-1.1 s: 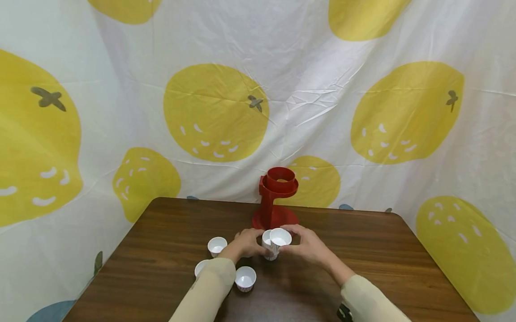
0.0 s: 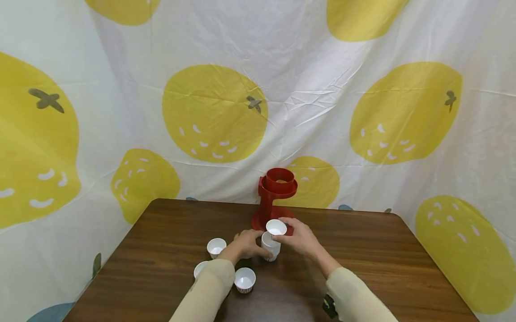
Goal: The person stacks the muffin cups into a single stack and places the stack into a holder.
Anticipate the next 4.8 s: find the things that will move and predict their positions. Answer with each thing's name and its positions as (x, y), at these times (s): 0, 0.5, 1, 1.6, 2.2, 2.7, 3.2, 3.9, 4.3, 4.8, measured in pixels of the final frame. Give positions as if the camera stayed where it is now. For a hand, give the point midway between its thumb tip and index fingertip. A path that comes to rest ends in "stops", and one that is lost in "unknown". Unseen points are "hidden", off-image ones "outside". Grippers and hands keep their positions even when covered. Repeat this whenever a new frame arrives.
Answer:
white muffin cup: (276, 231) (274, 232) (272, 236) (272, 240) stops
left hand: (272, 240) (272, 240) (272, 240) (272, 241) (272, 243) (267, 238) (257, 227) (238, 227) (226, 236) (214, 248)
right hand: (277, 225) (275, 227) (274, 231) (273, 234) (273, 237) stops

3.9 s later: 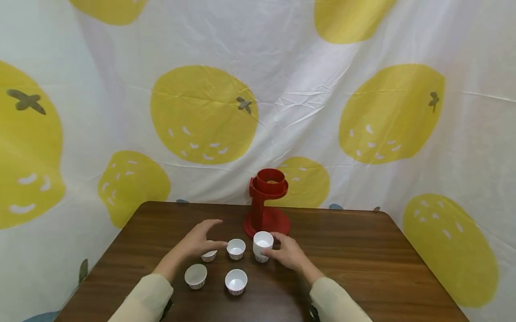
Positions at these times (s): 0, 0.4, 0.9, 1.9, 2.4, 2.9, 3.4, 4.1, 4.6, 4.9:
white muffin cup: (196, 276) (196, 276) (196, 276) (196, 276) (197, 275) (200, 269) (209, 260) (223, 246) (233, 238) (238, 236)
left hand: (230, 228) (217, 237) (205, 250) (204, 267) (205, 268) (208, 262) (216, 253) (230, 241) (239, 233) (244, 230)

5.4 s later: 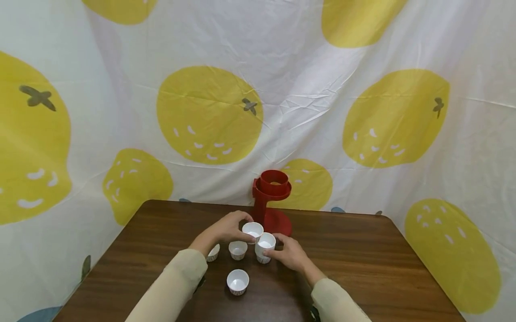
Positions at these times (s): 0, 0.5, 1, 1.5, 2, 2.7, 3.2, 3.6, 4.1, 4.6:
white muffin cup: (252, 233) (263, 233) (265, 235) (266, 238) (265, 240) stops
left hand: (257, 228) (267, 228) (270, 230) (270, 232) (269, 235) (264, 236) (258, 236) (249, 235) (233, 235) (218, 238)

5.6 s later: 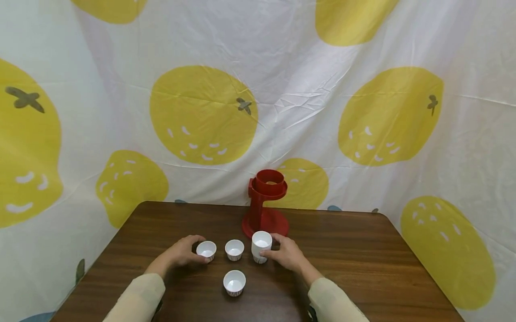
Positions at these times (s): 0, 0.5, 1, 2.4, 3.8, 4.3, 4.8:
white muffin cup: (206, 251) (207, 247) (211, 244) (225, 236) (245, 228) (253, 229) (259, 232)
left hand: (213, 245) (214, 241) (217, 238) (230, 231) (250, 224) (258, 226) (263, 228)

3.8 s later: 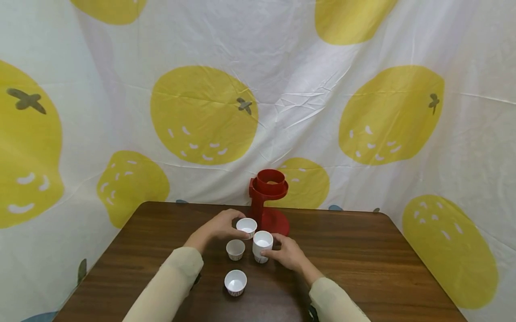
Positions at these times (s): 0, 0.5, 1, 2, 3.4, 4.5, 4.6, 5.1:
white muffin cup: (246, 228) (254, 229) (260, 232) (263, 237) stops
left hand: (251, 224) (259, 225) (264, 228) (267, 234) (254, 236) (240, 241) stops

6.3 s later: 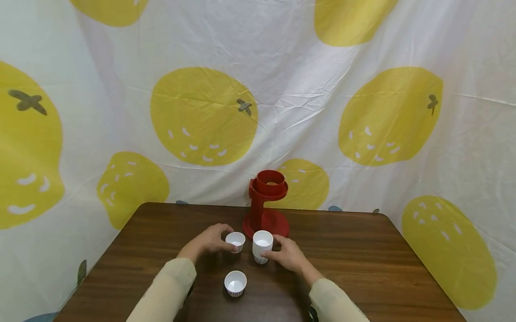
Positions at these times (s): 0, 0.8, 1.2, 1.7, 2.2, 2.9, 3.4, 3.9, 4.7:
white muffin cup: (235, 241) (239, 234) (242, 232) (248, 227) (258, 227) (263, 233) (263, 236) (263, 237) (263, 240)
left hand: (240, 237) (243, 230) (246, 227) (251, 223) (261, 224) (265, 229) (265, 232) (266, 235) (260, 233)

